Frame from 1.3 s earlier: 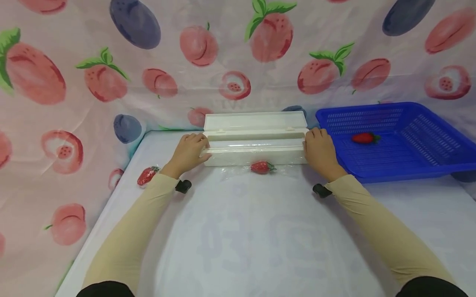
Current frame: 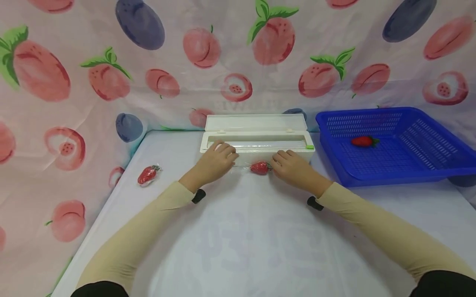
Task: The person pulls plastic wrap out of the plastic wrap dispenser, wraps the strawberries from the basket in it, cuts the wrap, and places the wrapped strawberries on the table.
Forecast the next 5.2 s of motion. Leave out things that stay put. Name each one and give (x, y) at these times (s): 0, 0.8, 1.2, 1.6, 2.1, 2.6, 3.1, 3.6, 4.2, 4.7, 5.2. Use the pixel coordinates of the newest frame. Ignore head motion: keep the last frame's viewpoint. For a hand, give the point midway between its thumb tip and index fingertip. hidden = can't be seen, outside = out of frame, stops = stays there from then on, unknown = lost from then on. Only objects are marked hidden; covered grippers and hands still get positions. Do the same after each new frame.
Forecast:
red strawberry: (260, 168) (260, 169) (261, 169) (261, 171) (260, 177) (259, 186) (261, 194) (261, 194) stops
clear plastic wrap sheet: (256, 163) (258, 162) (259, 163) (259, 164) (259, 168) (258, 177) (257, 185) (257, 185) (258, 187) (262, 188) (262, 189)
left hand: (236, 158) (254, 165) (256, 164) (256, 166) (255, 178) (254, 186) (255, 193) (254, 196) (256, 195) (260, 192) (259, 190)
right hand: (273, 164) (265, 167) (265, 167) (263, 170) (265, 177) (265, 185) (265, 192) (263, 193) (266, 194) (266, 192) (266, 187)

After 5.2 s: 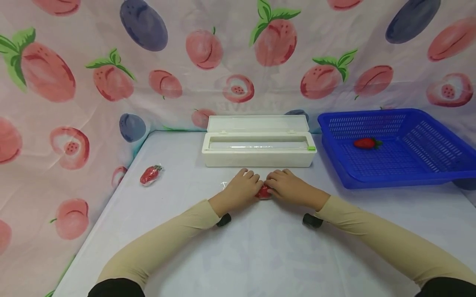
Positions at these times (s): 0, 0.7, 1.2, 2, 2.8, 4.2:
left hand: (261, 191) (258, 189) (261, 186) (256, 186) (252, 183) (253, 180)

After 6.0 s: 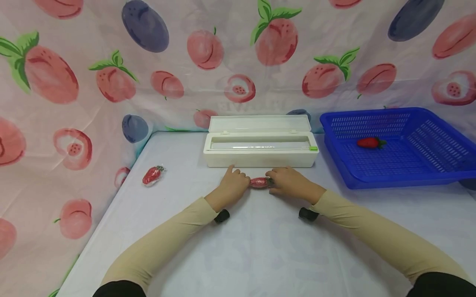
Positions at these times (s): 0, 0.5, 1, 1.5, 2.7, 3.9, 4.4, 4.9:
left hand: (246, 184) (254, 182) (250, 182) (254, 179) (255, 181) (258, 187) (258, 184) (254, 179)
right hand: (269, 183) (276, 182) (271, 182) (269, 184) (261, 181) (261, 185) (263, 180) (258, 184)

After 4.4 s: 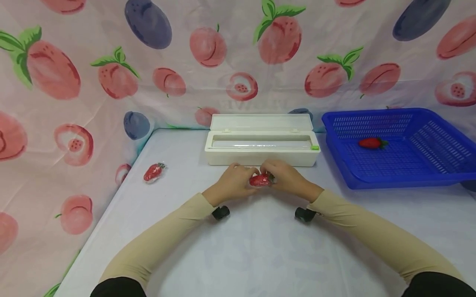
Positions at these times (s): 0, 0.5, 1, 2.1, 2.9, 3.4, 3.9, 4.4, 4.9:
red strawberry: (260, 180) (260, 181) (251, 176) (168, 177) (161, 180) stops
clear plastic wrap sheet: (260, 181) (260, 181) (251, 176) (168, 177) (161, 180) stops
left hand: (259, 182) (255, 178) (248, 178) (165, 180) (157, 187) (164, 168) (216, 147) (239, 153) (239, 152)
right hand: (264, 179) (259, 183) (253, 176) (179, 173) (170, 170) (176, 162) (230, 147) (288, 152) (291, 153)

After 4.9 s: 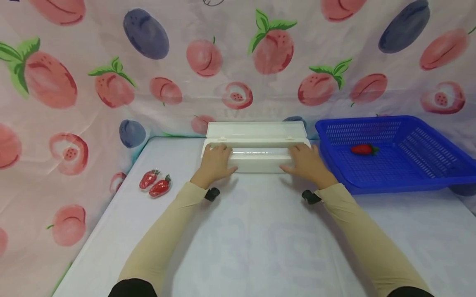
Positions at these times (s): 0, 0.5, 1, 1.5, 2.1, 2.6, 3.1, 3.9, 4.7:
clear plastic wrap sheet: (258, 153) (259, 154) (259, 151) (258, 148) (258, 145) (257, 143) (257, 140) (257, 135) (258, 128)
left hand: (235, 159) (236, 153) (230, 147) (223, 144) (219, 138) (216, 133) (213, 128) (210, 116) (204, 105)
right hand: (286, 159) (285, 154) (291, 150) (296, 144) (297, 138) (299, 133) (302, 126) (307, 111) (313, 100)

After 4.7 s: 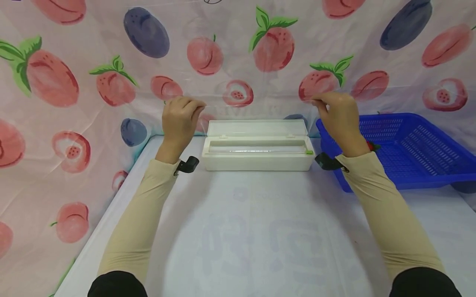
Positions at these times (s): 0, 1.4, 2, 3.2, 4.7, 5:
red strawberry: (370, 146) (370, 146) (370, 146) (370, 146) (362, 142) (363, 131)
clear plastic wrap sheet: (258, 126) (256, 191) stops
left hand: (205, 104) (213, 213) (218, 202) (208, 156) stops
right hand: (314, 98) (301, 214) (301, 201) (366, 130) (362, 145) (362, 134)

